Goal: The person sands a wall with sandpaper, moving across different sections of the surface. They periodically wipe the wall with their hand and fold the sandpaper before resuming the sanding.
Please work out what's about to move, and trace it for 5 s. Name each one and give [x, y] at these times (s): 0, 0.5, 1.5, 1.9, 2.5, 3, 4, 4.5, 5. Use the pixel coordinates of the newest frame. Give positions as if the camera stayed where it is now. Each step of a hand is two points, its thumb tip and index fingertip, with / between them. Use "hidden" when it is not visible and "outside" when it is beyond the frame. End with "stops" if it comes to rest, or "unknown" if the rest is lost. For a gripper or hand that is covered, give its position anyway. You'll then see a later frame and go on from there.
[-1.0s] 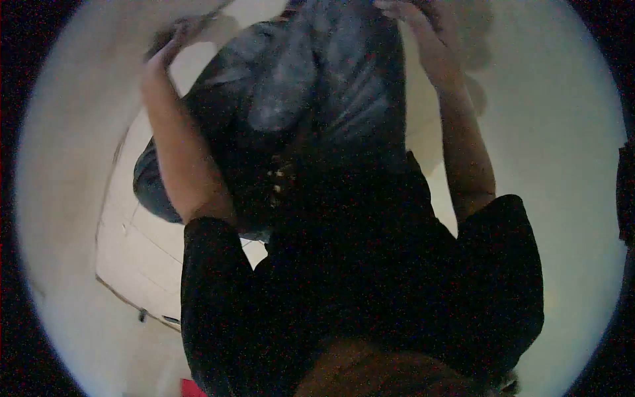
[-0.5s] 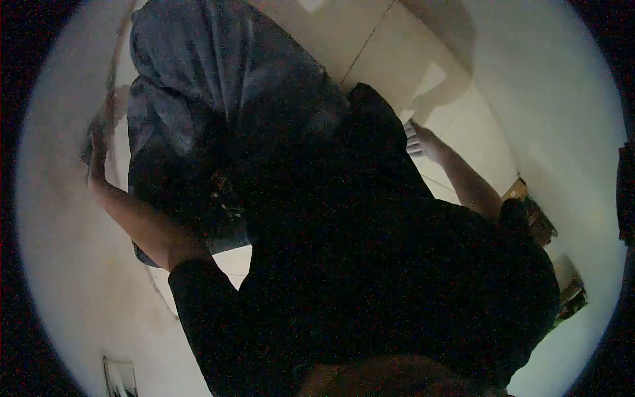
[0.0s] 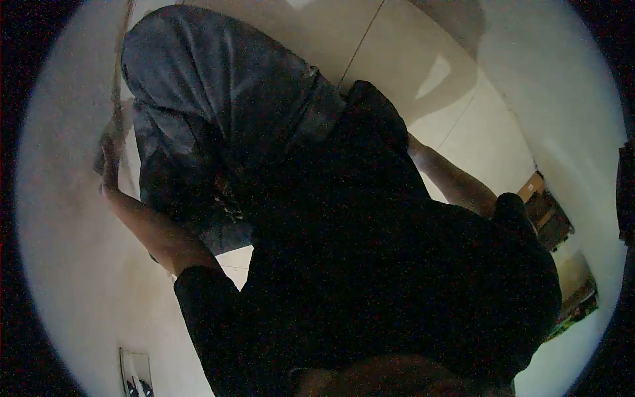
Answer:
reddish-brown sandpaper: [102, 157] [101, 161] [98, 165] [96, 166] [98, 156] [134, 166] hidden hidden hidden
left hand: [98, 157]/[102, 142] [100, 160]/[104, 145] [97, 166]/[103, 150] [96, 168]/[102, 150] [92, 171]/[92, 147] [117, 183]/[124, 148] [108, 171]/[114, 162] [127, 153]/[129, 143] [125, 150]/[132, 142]
right hand: [391, 127]/[371, 132] [380, 135]/[368, 131] [376, 140]/[366, 133] [379, 140]/[367, 135] [381, 115]/[383, 115] [117, 154]/[121, 145] unknown

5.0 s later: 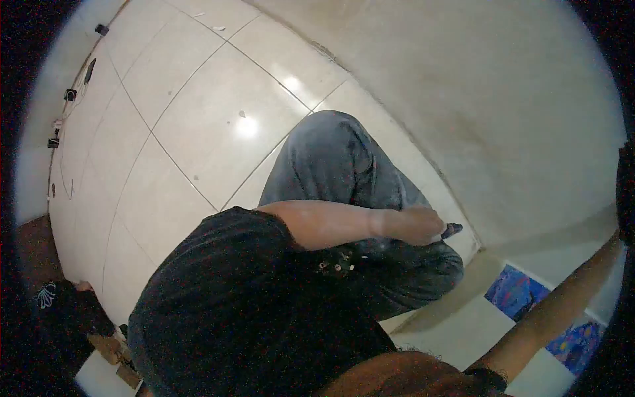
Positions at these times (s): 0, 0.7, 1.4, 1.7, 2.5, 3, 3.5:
reddish-brown sandpaper: hidden [584, 183] [557, 178] hidden [467, 196] [461, 197] [463, 210]
left hand: [437, 241]/[430, 233] [437, 232]/[435, 225] [430, 240]/[427, 230] [429, 240]/[426, 231] [442, 225]/[440, 218] [348, 105]/[348, 115] [327, 129]/[334, 123]

